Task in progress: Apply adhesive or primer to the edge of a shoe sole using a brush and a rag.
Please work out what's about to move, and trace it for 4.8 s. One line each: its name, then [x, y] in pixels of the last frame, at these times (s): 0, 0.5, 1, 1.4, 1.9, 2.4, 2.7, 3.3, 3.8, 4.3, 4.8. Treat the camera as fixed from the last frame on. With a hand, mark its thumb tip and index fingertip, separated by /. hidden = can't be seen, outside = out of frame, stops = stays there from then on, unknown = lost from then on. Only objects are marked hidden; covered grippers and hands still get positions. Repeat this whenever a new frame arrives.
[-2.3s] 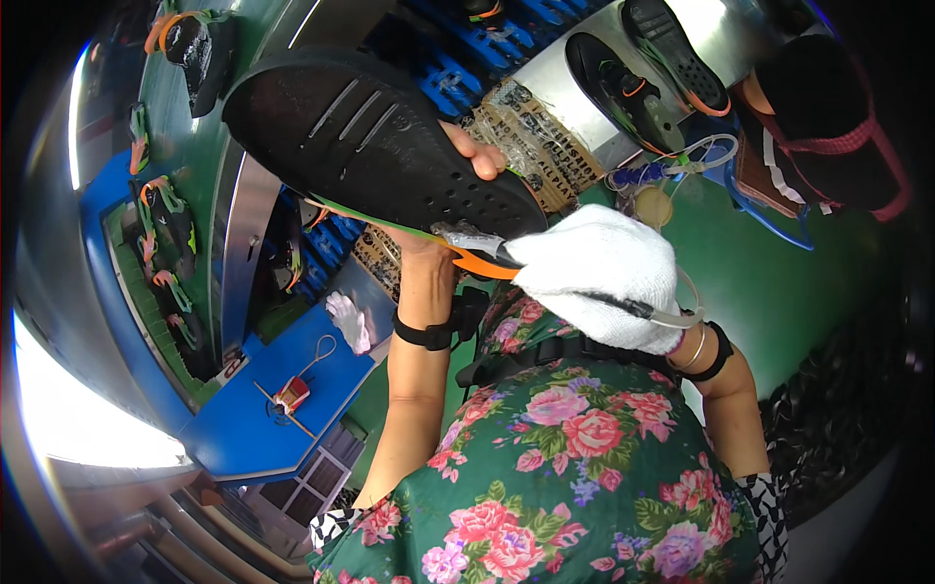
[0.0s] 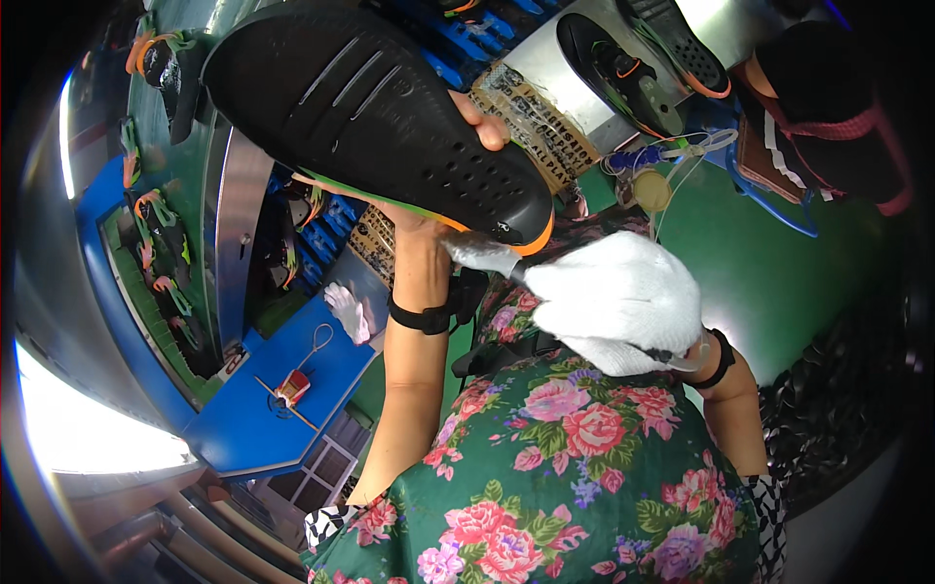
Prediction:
black shoe sole with orange and green trim: [377, 128] [377, 130] [371, 144] [368, 148] [374, 144] [382, 136] [395, 136] [470, 122] [504, 129] [577, 160] [566, 172]
glue brush with feed tube: [519, 269] [525, 263] [536, 258] [525, 277] [537, 274] [555, 267] [542, 290] [553, 247] [541, 302] [544, 273] [544, 281]
left hand: [323, 185]/[449, 111] [311, 191]/[450, 108] [352, 162]/[440, 120] [364, 160]/[447, 132] [371, 168]/[457, 133] [377, 165]/[471, 138] [360, 168]/[484, 137] [381, 99]/[519, 93] [370, 100]/[533, 83] [520, 84]/[571, 112] [555, 98]/[580, 150]
right hand: [557, 325]/[543, 319] [561, 323]/[540, 315] [574, 310]/[563, 302] [561, 332]/[540, 327] [580, 318]/[576, 313] [593, 293]/[598, 281] [579, 299]/[573, 289] [578, 295]/[561, 282] [581, 325]/[573, 320] [588, 304]/[572, 294] [579, 310]/[558, 310]

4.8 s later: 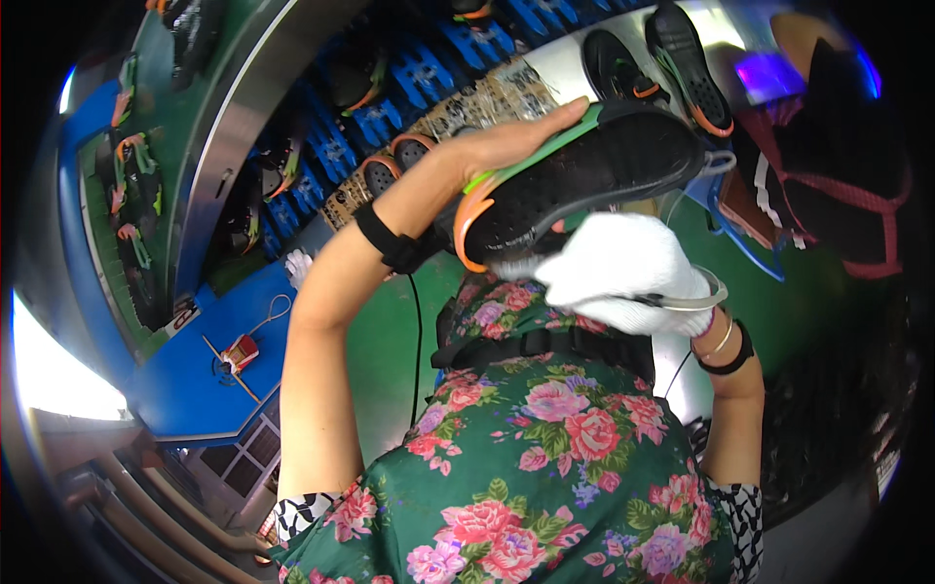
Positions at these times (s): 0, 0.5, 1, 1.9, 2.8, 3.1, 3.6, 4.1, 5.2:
black shoe sole with orange and green trim: [573, 175] [566, 162] [560, 131] [545, 96] [481, 57] [477, 54] [475, 63] [483, 62] [600, 123]
glue brush with feed tube: [546, 272] [620, 149] [600, 177] [545, 118] [528, 160] [536, 193] [576, 185] [554, 265] [548, 252]
left hand: [581, 103]/[588, 158] [537, 125]/[585, 138] [471, 117]/[552, 103] [474, 117]/[574, 111] [429, 87]/[550, 56] [417, 75]/[555, 37] [416, 72]/[552, 29] [402, 70]/[576, 48] [505, 84]/[580, 106]
right hand: [576, 306]/[559, 302] [642, 168]/[640, 147] [616, 200]/[616, 183] [571, 217]/[565, 163] [545, 230]/[530, 207] [554, 254]/[542, 235] [592, 247]/[593, 226] [584, 300]/[584, 281] [569, 303]/[554, 292]

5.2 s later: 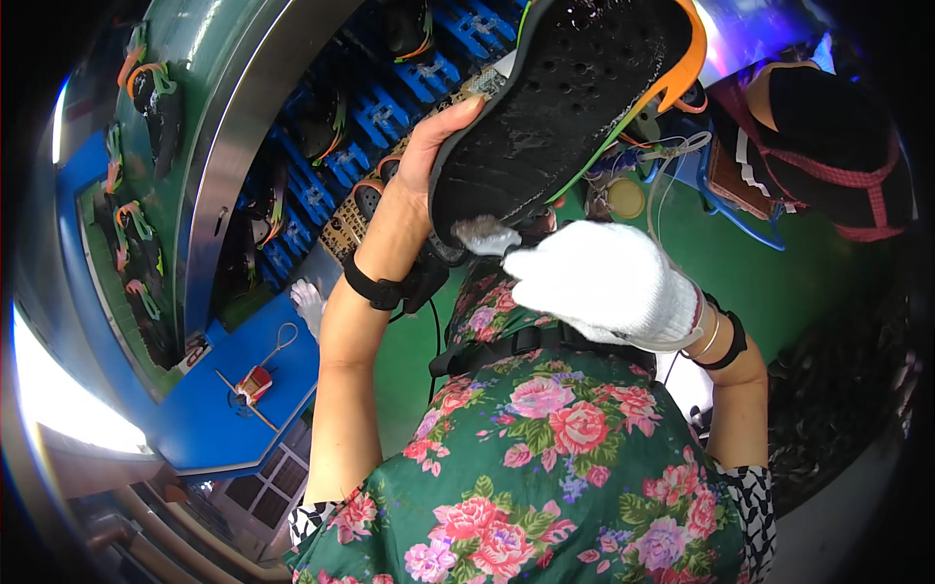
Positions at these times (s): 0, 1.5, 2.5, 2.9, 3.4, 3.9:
black shoe sole with orange and green trim: [552, 114] [490, 100] [486, 93] [350, 54] hidden hidden
glue brush with feed tube: [517, 248] [523, 246] [514, 272] [578, 240] [528, 184] [548, 174]
left hand: [456, 93]/[536, 102] [444, 105]/[524, 97] [430, 94]/[515, 84] [272, 136]/[434, 38] [195, 24]/outside [201, 8]/outside
right hand: [546, 296]/[527, 286] [551, 267]/[548, 245] [546, 285]/[537, 265] [606, 268]/[610, 252] [552, 188]/[538, 173] [569, 177]/[556, 159]

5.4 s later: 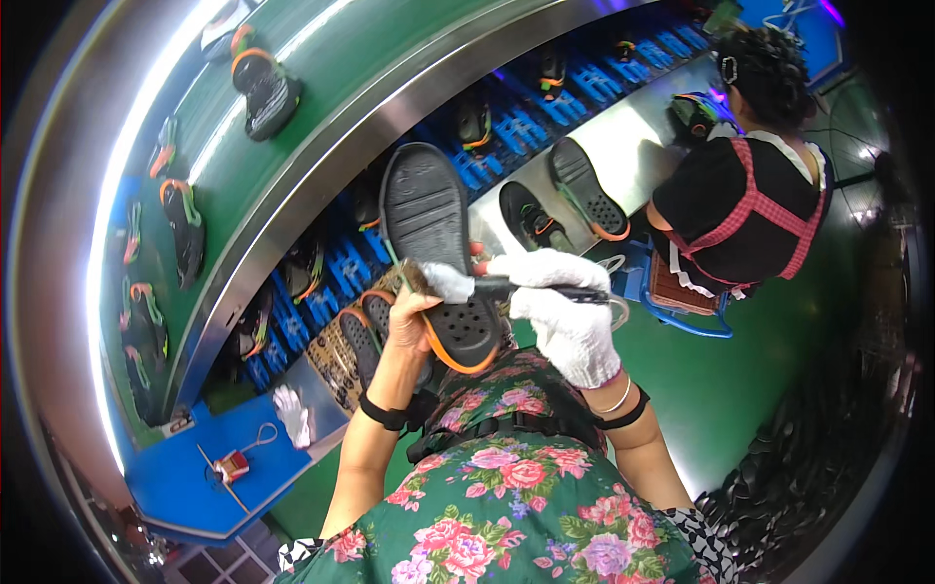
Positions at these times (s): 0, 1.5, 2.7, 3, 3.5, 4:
black shoe sole with orange and green trim: [435, 251] [426, 282] [408, 267] [402, 265] [390, 265] [390, 257]
glue brush with feed tube: [489, 288] [416, 259] [434, 321] [438, 326] [449, 324] [458, 333]
left hand: [432, 299]/[461, 243] [389, 296]/[453, 274] [352, 287]/[459, 283] [402, 277]/[450, 286] [335, 283]/[429, 256] [361, 271]/[425, 254]
right hand: [521, 305]/[511, 281] [449, 319]/[419, 291] [463, 347]/[449, 330] [461, 357]/[450, 341] [473, 358]/[465, 339] [484, 352]/[475, 335]

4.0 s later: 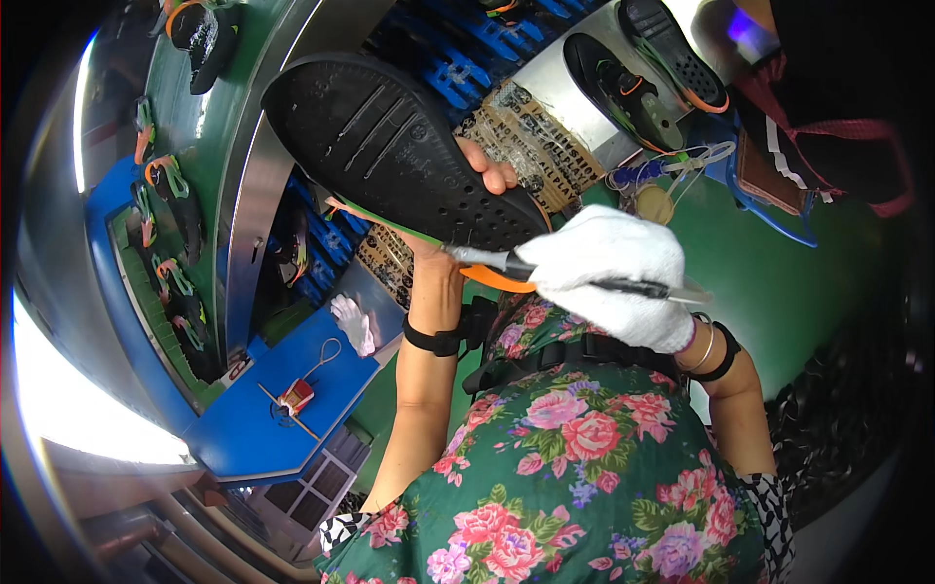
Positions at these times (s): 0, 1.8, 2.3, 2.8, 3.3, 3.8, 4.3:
black shoe sole with orange and green trim: [402, 164] [408, 136] [419, 133] [430, 128] [437, 125] stops
glue brush with feed tube: [516, 264] [555, 253] [549, 271] [553, 274] [564, 268] [559, 262] [580, 253]
left hand: [364, 193]/[454, 150] [338, 189]/[476, 132] [326, 204]/[477, 114] [341, 191]/[499, 120] [343, 190]/[496, 118] [353, 175]/[508, 114] [361, 179]/[511, 121]
right hand: [554, 290]/[541, 270] [588, 282]/[588, 269] [581, 317]/[572, 308] [595, 320]/[592, 311] [601, 308]/[601, 292] [598, 303]/[599, 290] [613, 284]/[613, 276]

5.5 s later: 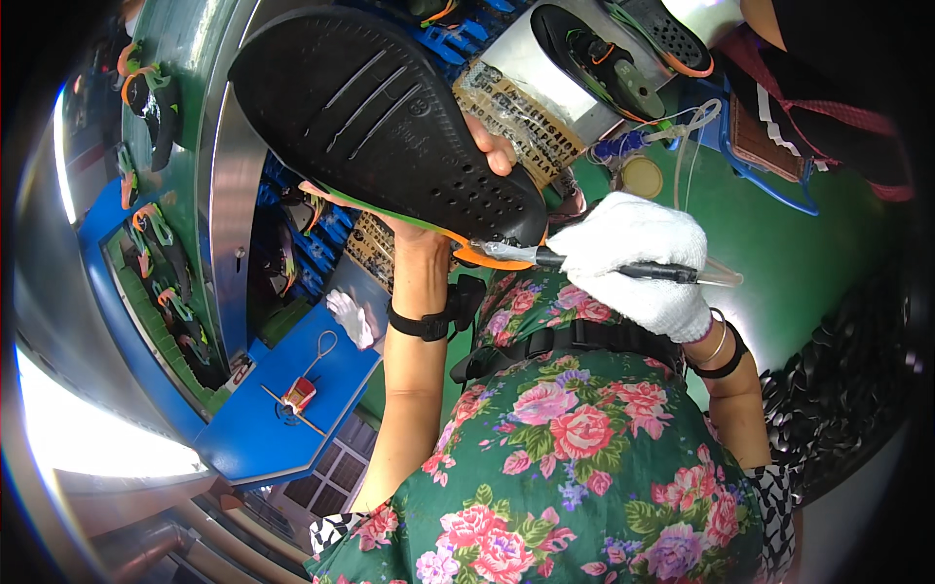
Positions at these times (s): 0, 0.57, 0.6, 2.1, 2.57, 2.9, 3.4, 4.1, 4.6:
black shoe sole with orange and green trim: [383, 134] [397, 121] [397, 119] [513, 128] [541, 148] [499, 146] [487, 138] [479, 141] [473, 134]
glue brush with feed tube: [544, 257] [535, 262] [537, 258] [539, 276] [539, 254] [533, 279] [563, 156] [501, 120] [459, 100]
left hand: [349, 163]/[462, 132] [330, 171]/[462, 111] [332, 170]/[463, 110] [384, 90]/[539, 89] [480, 81]/[556, 125] [417, 102]/[530, 131] [483, 145]/[512, 134] [404, 161]/[516, 100] [422, 160]/[510, 121]
right hand: [584, 279]/[585, 271] [575, 279]/[576, 271] [577, 278]/[578, 270] [588, 310]/[574, 304] [577, 304]/[552, 298] [567, 284]/[563, 279] [573, 194]/[562, 174] [571, 193]/[532, 160] [535, 179]/[492, 134]

